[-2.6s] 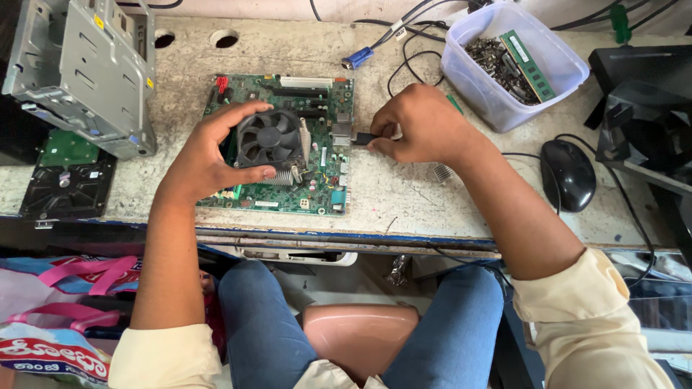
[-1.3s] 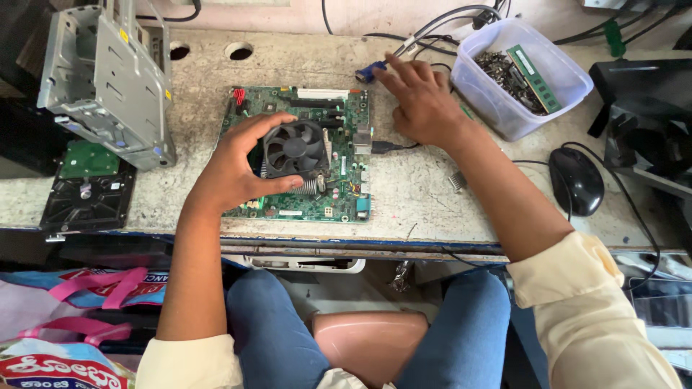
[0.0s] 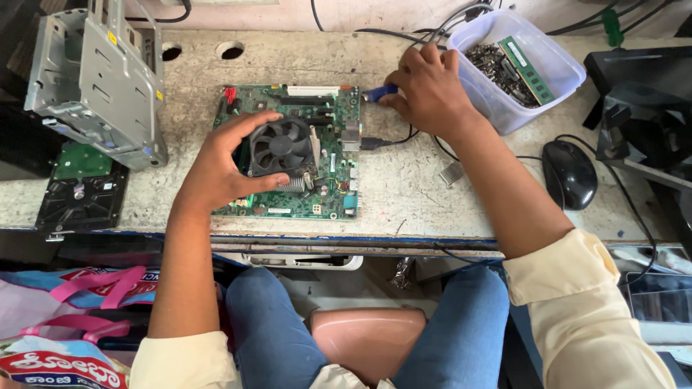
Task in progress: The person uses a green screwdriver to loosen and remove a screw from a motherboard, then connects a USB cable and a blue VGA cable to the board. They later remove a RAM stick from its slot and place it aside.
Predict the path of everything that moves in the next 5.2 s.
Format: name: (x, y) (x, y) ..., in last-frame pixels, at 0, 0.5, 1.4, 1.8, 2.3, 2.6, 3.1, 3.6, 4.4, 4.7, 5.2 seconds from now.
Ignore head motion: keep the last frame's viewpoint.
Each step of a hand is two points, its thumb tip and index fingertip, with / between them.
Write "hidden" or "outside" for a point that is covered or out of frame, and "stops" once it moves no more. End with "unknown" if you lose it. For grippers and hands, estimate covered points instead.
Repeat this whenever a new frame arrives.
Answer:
green motherboard with cooling fan: (285, 150) (275, 134) (277, 130) (275, 131) (278, 129) (279, 129) (277, 130) (272, 130) (261, 137) stops
blue VGA cable plug: (379, 94) (390, 122) (376, 150) (375, 151) (376, 156) (377, 156) (376, 154) (377, 150) (429, 160) (425, 159) (374, 139)
left hand: (286, 183)/(277, 118) (283, 155)/(258, 101) (280, 149)/(256, 98) (277, 151)/(257, 101) (274, 152)/(258, 105) (276, 151)/(258, 104) (277, 152)/(257, 102) (276, 152)/(252, 99) stops
right hand: (386, 103)/(393, 86) (396, 137)/(393, 108) (383, 171)/(394, 141) (379, 173)/(391, 142) (377, 178)/(395, 146) (376, 180)/(394, 148) (372, 178)/(381, 149) (376, 171)/(380, 138) (424, 178)/(403, 146) (435, 180)/(406, 151) (375, 154)/(379, 131)

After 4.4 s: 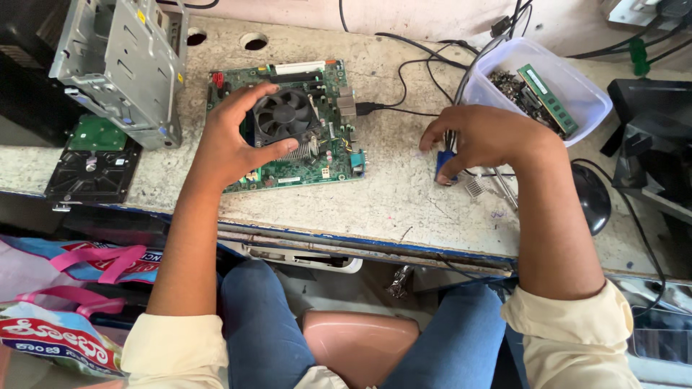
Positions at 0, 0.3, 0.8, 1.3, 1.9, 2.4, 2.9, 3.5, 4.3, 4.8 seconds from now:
blue VGA cable plug: (446, 165) (440, 166) (397, 139) (407, 146) (401, 149) (399, 154) (400, 157) (399, 159) (375, 142) (375, 142)
right hand: (438, 183)/(421, 150) (449, 186)/(422, 155) (392, 155)/(399, 133) (419, 155)/(415, 145) (404, 165)/(388, 146) (393, 173)/(385, 151) (387, 176)/(383, 153) (389, 177)/(378, 154) (417, 92)/(423, 91) (418, 98)/(427, 94)

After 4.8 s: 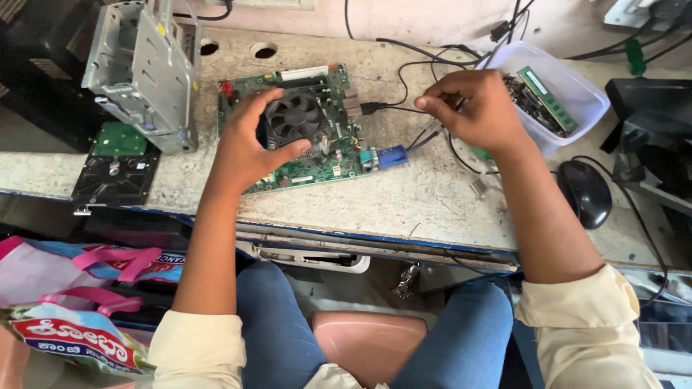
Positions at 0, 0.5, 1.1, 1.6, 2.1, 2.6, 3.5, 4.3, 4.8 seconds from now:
green motherboard with cooling fan: (294, 128) (300, 131) (297, 131) (297, 142) (310, 153) (308, 154) (307, 150) (313, 152) (314, 150)
left hand: (309, 145)/(282, 92) (329, 146)/(294, 95) (329, 150)/(292, 95) (346, 145)/(291, 99) (363, 165)/(327, 101) (352, 168)/(327, 107) (359, 156)/(323, 103) (373, 155)/(325, 108) (372, 154)/(325, 108)
right hand: (418, 104)/(427, 100) (394, 165)/(385, 128) (371, 147)/(370, 136) (394, 132)/(394, 123) (379, 181)/(385, 173) (374, 183)/(399, 169) (383, 180)/(377, 163) (402, 167)/(418, 161) (397, 173)/(388, 160)

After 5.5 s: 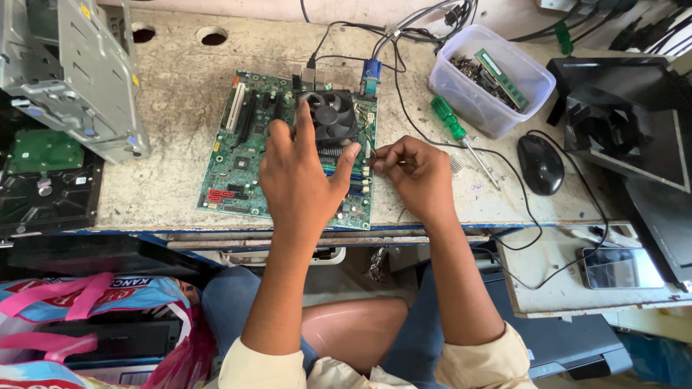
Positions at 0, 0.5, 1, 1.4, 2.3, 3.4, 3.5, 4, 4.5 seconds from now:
right hand: (383, 162)/(390, 169) (377, 167)/(407, 175) (375, 169)/(393, 170) (379, 165)/(404, 166) (375, 165)/(403, 166) (379, 166)/(408, 163) (381, 166)/(408, 163) (377, 163)/(405, 165) (372, 167)/(383, 164)

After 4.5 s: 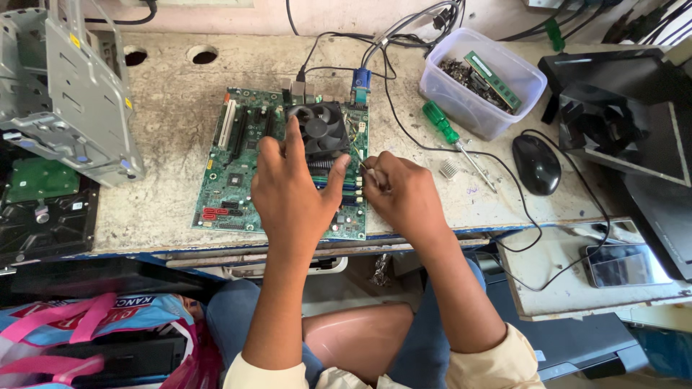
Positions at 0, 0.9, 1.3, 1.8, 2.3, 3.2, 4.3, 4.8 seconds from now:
green motherboard with cooling fan: (287, 161) (305, 167) (306, 162) (313, 167) (307, 161) (307, 163) (306, 170) (310, 173)
left hand: (347, 159)/(293, 118) (251, 173)/(231, 157) (275, 212)/(273, 198) (289, 219)/(293, 204) (302, 237)/(295, 194) (308, 243)/(306, 203) (294, 213)/(291, 199) (343, 180)/(331, 184)
right hand: (366, 176)/(377, 173) (362, 209)/(370, 191) (380, 176)/(384, 166) (398, 172)/(394, 155) (411, 170)/(404, 154) (405, 174)/(398, 162) (381, 176)/(368, 170) (379, 172)/(370, 165)

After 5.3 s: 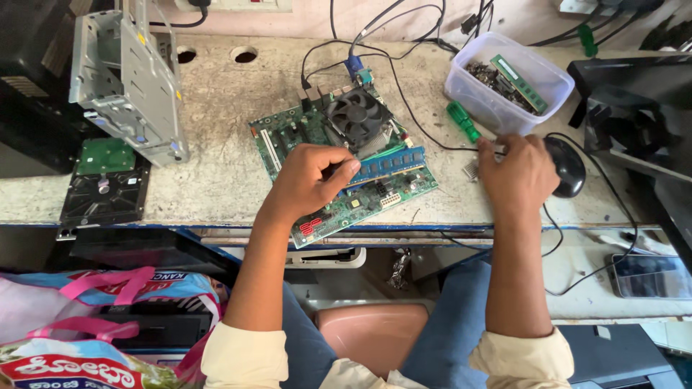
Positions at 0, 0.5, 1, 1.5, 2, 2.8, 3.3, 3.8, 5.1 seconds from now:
blue RAM stick: (381, 166) (381, 167) (379, 164) (380, 162) (379, 164) (376, 161) (370, 162) stops
green-handled screwdriver: (478, 140) (506, 121) (515, 145) (456, 188) (458, 188) (458, 192) (442, 193) (432, 173) (431, 152)
right hand: (482, 140)/(500, 139) (504, 129)/(515, 123) (492, 135)/(474, 133) (416, 182)/(413, 176) (420, 181)/(414, 173) (425, 186)/(424, 177) (408, 193)/(406, 181) (402, 179)/(400, 177) (403, 169)/(419, 154)

